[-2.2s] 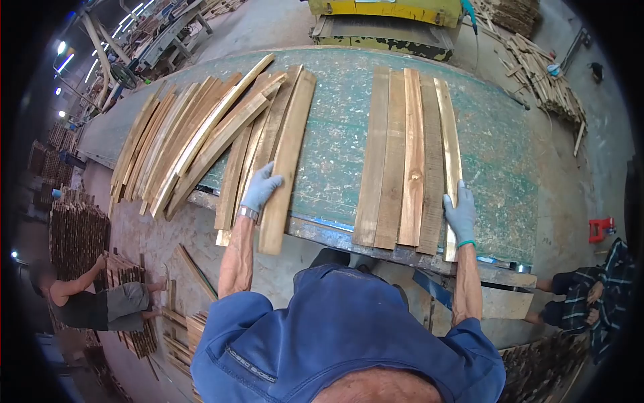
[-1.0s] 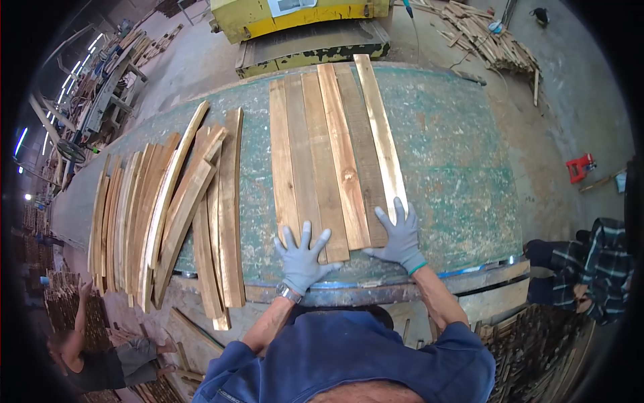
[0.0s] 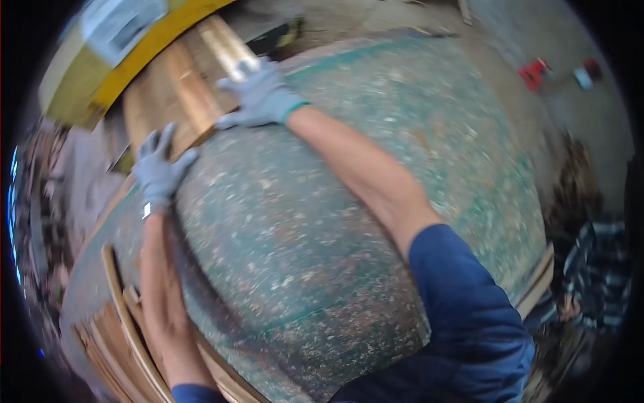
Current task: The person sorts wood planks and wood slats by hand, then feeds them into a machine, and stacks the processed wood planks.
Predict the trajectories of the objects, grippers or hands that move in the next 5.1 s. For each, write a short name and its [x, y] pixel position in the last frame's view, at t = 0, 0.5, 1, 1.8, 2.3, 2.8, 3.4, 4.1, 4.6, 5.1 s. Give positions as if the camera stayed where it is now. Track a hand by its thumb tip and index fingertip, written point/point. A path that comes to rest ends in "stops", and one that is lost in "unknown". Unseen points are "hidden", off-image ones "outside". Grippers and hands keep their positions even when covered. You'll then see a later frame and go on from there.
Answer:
row of wood planks: [186, 86] [183, 81] [163, 71] [163, 71] [163, 71] [163, 71] hidden hidden hidden hidden
long pale wood plank: [210, 340] [210, 340] [210, 340] [210, 340] [249, 343] [242, 386] outside outside stops
gray-brown wood plank: [222, 393] [222, 393] [222, 393] [222, 393] outside outside [204, 383] outside stops
grayish wood plank: [189, 386] [189, 386] [189, 386] [189, 386] [186, 388] [142, 340] [204, 396] outside outside outside
left hand: [193, 153]/[171, 126] [175, 130]/[159, 109] [185, 138]/[162, 119] outside outside [169, 379]/[154, 366] [158, 400]/[141, 387] [148, 395]/[136, 383] outside outside
right hand: [221, 126]/[224, 80] [205, 106]/[209, 66] [182, 170]/[189, 123] outside outside outside outside/[223, 398] outside outside outside

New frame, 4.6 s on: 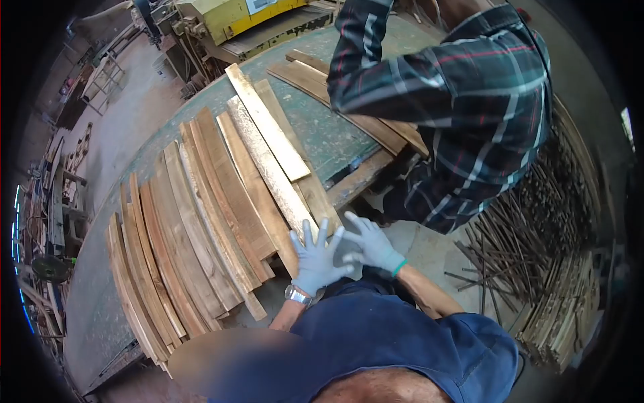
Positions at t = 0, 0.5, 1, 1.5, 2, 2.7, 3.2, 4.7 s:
grayish wood plank: [302, 166] [320, 135] [321, 110] [321, 110] [321, 110] [321, 110] [321, 110] hidden
pale and reddish wood plank: [268, 121] [268, 121] [260, 123] [296, 144] [301, 130] [287, 142] stops
rough pale wood plank: [274, 171] [259, 164] [258, 184] [260, 153] [277, 151] stops
gray wood plank: hidden [282, 180] [282, 180] [282, 180] [259, 168] [259, 163] stops
light yellow wood plank: [257, 191] [257, 191] [257, 191] [257, 191] [257, 191] [257, 191] [267, 179] [278, 157]
wide brown wood plank: [233, 186] [233, 186] [233, 186] [233, 186] [233, 186] [233, 186] [227, 185] [258, 158]
narrow reddish wood plank: hidden hidden [216, 201] [216, 201] [216, 201] [216, 201] [216, 201] [233, 175]
left hand: [345, 258]/[338, 227] [314, 214]/[308, 204] [309, 246]/[293, 226] [310, 205]/[286, 180] [293, 210]/[279, 198] [270, 238]/[259, 221] [266, 235]/[245, 215] [246, 191]/[226, 187]
right hand: [348, 259]/[340, 230] [373, 172]/[376, 158] [287, 176]/[291, 150] [335, 178]/[332, 170] [330, 173]/[337, 152] [301, 292]/[282, 265] [303, 245]/[303, 247] [318, 214]/[316, 209]

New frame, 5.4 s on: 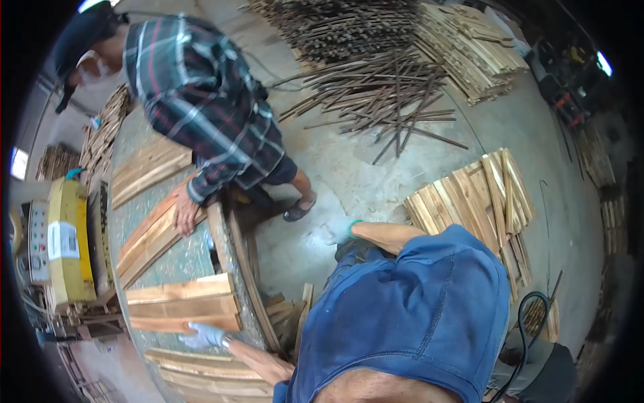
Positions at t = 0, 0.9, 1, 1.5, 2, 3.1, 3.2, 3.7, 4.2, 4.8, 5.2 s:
bundle of dark wood slats: hidden hidden hidden hidden [402, 99] [396, 109] [396, 104] [385, 75] [381, 46] outside outside
left hand: [188, 324]/[179, 338] [327, 82]/[322, 79] [325, 83]/[321, 82] [329, 95]/[328, 97] [349, 81]/[345, 78] [388, 116]/[385, 114] [389, 113]/[386, 111] [379, 82]/[373, 74] [362, 56]/[355, 54] [343, 1]/outside outside
right hand: [327, 244]/[330, 237] [402, 150]/[404, 159] [409, 152]/[410, 159] [402, 137]/[405, 147] [410, 118]/[417, 126] [394, 105]/[396, 112] [395, 99]/[394, 104] [388, 73]/[383, 74] [365, 57]/[362, 60] outside outside

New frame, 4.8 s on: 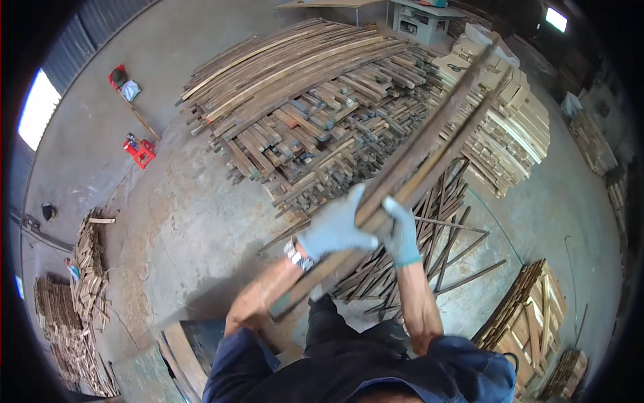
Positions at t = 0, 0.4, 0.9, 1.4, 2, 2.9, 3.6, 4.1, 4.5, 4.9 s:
bundle of dark wood slats: [397, 186] [316, 103] [323, 109] [322, 106] [331, 112] [335, 109] [336, 109] [346, 113] [345, 110] [349, 105]
pale wood slat with red tip: [287, 73] [287, 73] [287, 73] [287, 73] [287, 73] [287, 73] [287, 73] [287, 73] [298, 81] [359, 93]
left hand: [375, 243]/[357, 185] [294, 116]/[291, 86] [288, 124]/[288, 106] [285, 119]/[279, 111] [291, 145]/[288, 134] [300, 101]/[291, 91] [318, 98]/[314, 91] [318, 93]/[315, 83] [284, 75]/[278, 74] [330, 82]/[328, 84]
right hand: [387, 201]/[388, 183] [307, 92]/[307, 88] [310, 110]/[343, 108] [306, 108]/[324, 111] [364, 93]/[366, 98] [346, 89]/[352, 99] [345, 85]/[341, 77] [353, 97]/[350, 78] [356, 89]/[354, 69] [358, 76]/[356, 61]

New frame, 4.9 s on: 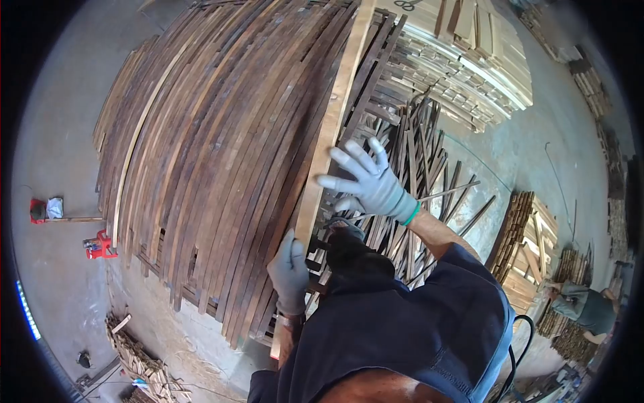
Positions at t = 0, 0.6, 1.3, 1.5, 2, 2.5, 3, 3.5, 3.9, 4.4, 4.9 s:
pale wood slat with red tip: [322, 161] [347, 183] [342, 226] [347, 209] [337, 177] [321, 151] stops
left hand: [301, 244]/[293, 232] [334, 249]/[323, 233] [299, 296]/[259, 301] [303, 277]/[276, 263] [315, 256]/[283, 234] [314, 255]/[291, 235] [295, 229]/[257, 206] [326, 48]/[298, 25] [331, 84]/[319, 70] [336, 144]/[313, 120] [421, 286]/[428, 270]
right hand: [337, 210]/[321, 179] [353, 181]/[335, 171] [330, 199]/[311, 165] [337, 196]/[309, 165] [312, 186]/[301, 153] [399, 284]/[407, 279] [401, 356]/[401, 353] [431, 337]/[429, 337] [419, 323]/[419, 320] [426, 335]/[425, 333] [373, 372]/[374, 370]

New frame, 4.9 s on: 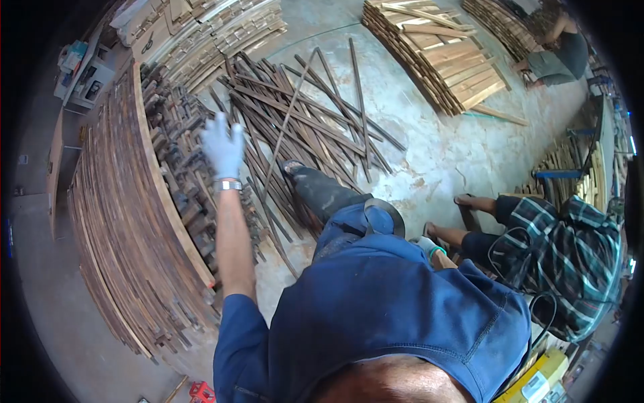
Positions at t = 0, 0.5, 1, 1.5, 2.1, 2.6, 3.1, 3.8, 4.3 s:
bundle of brown wood slats: hidden hidden [346, 111] [350, 125] [339, 126] [336, 138] [382, 140] [398, 94] [272, 110]
left hand: [238, 126]/[220, 115] [316, 280]/[315, 284] [371, 164]/[362, 167] [348, 143]/[339, 155] [362, 136]/[346, 144] [355, 148]/[334, 158] [422, 172]/[395, 185] [450, 161]/[405, 161] [378, 171]/[313, 190]
right hand: [406, 244]/[410, 242] [418, 150]/[420, 146] [394, 96]/[396, 102] [362, 111]/[371, 114] [342, 122]/[338, 129] [337, 132]/[329, 139] [396, 153]/[386, 170] [416, 114]/[389, 126] [314, 127]/[286, 122]

